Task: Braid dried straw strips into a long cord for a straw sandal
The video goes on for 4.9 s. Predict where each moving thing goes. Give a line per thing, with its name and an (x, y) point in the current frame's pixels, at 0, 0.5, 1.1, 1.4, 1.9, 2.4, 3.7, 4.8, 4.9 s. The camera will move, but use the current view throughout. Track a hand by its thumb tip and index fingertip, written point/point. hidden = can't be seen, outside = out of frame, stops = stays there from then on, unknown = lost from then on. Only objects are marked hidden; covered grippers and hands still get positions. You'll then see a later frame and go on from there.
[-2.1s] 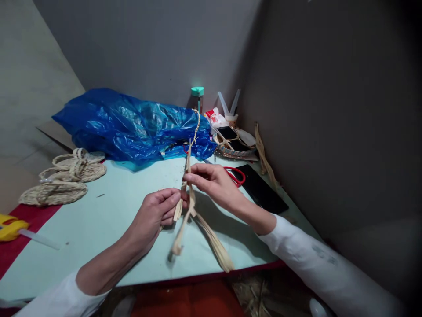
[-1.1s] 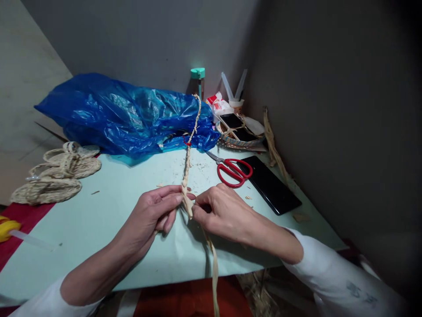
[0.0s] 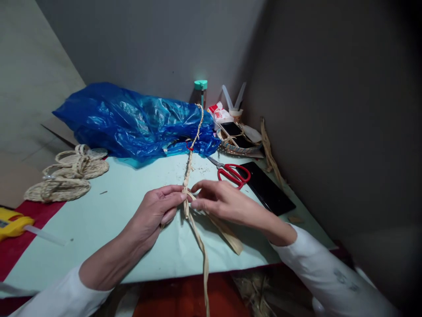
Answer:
braided straw cord: (189, 169) (190, 173) (187, 176) (182, 175) (183, 173) (187, 173) (189, 177) (190, 174) (191, 173)
left hand: (188, 194)/(189, 193) (194, 202)/(195, 200) (193, 205)/(193, 200) (188, 206)/(190, 193) (187, 205)/(189, 195) (182, 203)/(181, 200) (186, 222)/(192, 214) (195, 206)/(191, 215) (195, 205)/(193, 213)
right hand: (193, 202)/(197, 203) (195, 209)/(196, 212) (181, 229)/(182, 218) (182, 201)/(179, 192) (181, 203)/(181, 189) (189, 205)/(186, 207) (193, 199)/(196, 206) (196, 209)/(195, 206) (196, 213)/(193, 209)

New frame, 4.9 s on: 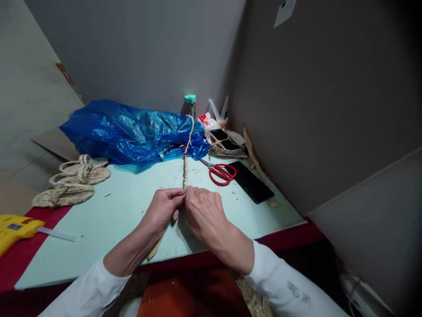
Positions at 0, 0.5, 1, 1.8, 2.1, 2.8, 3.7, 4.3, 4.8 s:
left hand: (190, 196)/(189, 203) (188, 197)/(189, 194) (187, 200)/(182, 190) (189, 203)/(186, 216) (183, 200)/(180, 206) (192, 217)/(194, 216) (195, 200)/(190, 206) (190, 199)/(184, 205) (187, 200)/(184, 204)
right hand: (192, 203)/(189, 200) (194, 194)/(190, 193) (185, 197)/(192, 209) (190, 196)/(199, 211) (190, 194)/(199, 210) (191, 196)/(195, 208) (198, 203)/(196, 202) (193, 223)/(183, 210) (188, 198)/(190, 207)

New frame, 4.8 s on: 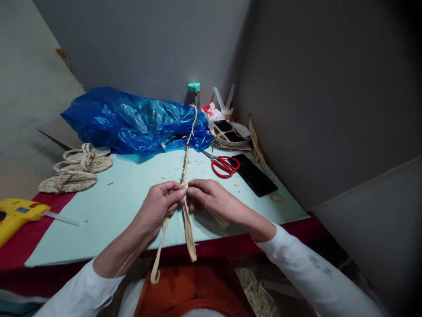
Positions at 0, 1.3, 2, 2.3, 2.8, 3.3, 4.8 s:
left hand: (189, 190)/(185, 194) (186, 203)/(189, 197) (198, 187)/(197, 195) (198, 190)/(195, 191) (193, 193)/(192, 198) (189, 194)/(188, 192) (197, 194)/(194, 203)
right hand: (189, 188)/(191, 198) (189, 189)/(191, 200) (193, 191)/(197, 198) (192, 191)/(193, 198) (196, 218)/(188, 208) (190, 189)/(190, 198) (195, 197)/(195, 209)

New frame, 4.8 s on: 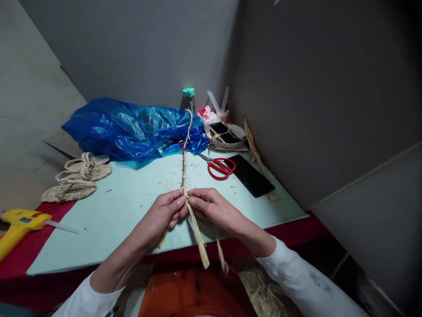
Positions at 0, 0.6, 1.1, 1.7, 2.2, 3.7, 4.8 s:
left hand: (191, 197)/(189, 206) (186, 201)/(189, 201) (184, 204)/(187, 209) (176, 212)/(179, 215) (184, 228)/(189, 219) (184, 206)/(185, 209) (189, 229)/(194, 234)
right hand: (189, 200)/(189, 213) (186, 231)/(180, 220) (181, 199)/(187, 213) (182, 201)/(185, 217) (182, 206)/(193, 216) (183, 235)/(178, 224) (182, 208)/(179, 214)

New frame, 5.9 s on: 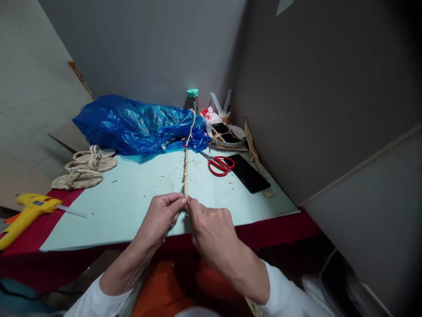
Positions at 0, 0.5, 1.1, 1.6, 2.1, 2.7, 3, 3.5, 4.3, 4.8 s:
left hand: (191, 198)/(192, 204) (189, 201)/(190, 203) (179, 206)/(176, 218) (181, 199)/(182, 202) (193, 201)/(194, 206) (188, 203)/(192, 204) (187, 203)/(188, 207) (180, 204)/(181, 206) (188, 199)/(187, 197) (197, 198)/(194, 211)
right hand: (198, 217)/(191, 211) (188, 195)/(186, 200) (184, 197)/(187, 214) (184, 199)/(185, 211) (192, 204)/(193, 213) (185, 226)/(182, 223) (187, 197)/(185, 202) (182, 201)/(184, 215) (189, 197)/(184, 205) (199, 210)/(195, 206)

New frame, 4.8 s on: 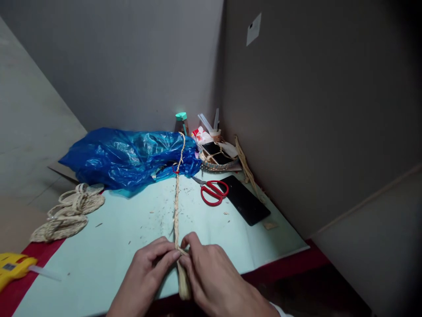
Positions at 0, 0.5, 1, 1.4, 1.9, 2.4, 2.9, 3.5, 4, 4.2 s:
braided straw cord: (177, 204) (174, 207) (170, 205) (161, 194) (163, 187) (156, 187) (156, 191) (187, 193) (183, 192) (183, 194)
left hand: (184, 248)/(182, 265) (176, 255)/(180, 261) (168, 250)/(168, 264) (167, 235)/(168, 248) (173, 217)/(174, 232) (171, 218)/(172, 230) (165, 219)/(153, 240) (179, 172)/(181, 169) (176, 173)/(178, 169) (175, 174)/(176, 170)
right hand: (187, 264)/(183, 257) (173, 286)/(173, 292) (170, 265)/(177, 272) (182, 208)/(187, 214) (200, 167)/(201, 172) (177, 168)/(178, 169) (177, 170)/(174, 172) (182, 166)/(177, 166) (179, 169)/(177, 168) (179, 169)/(177, 168)

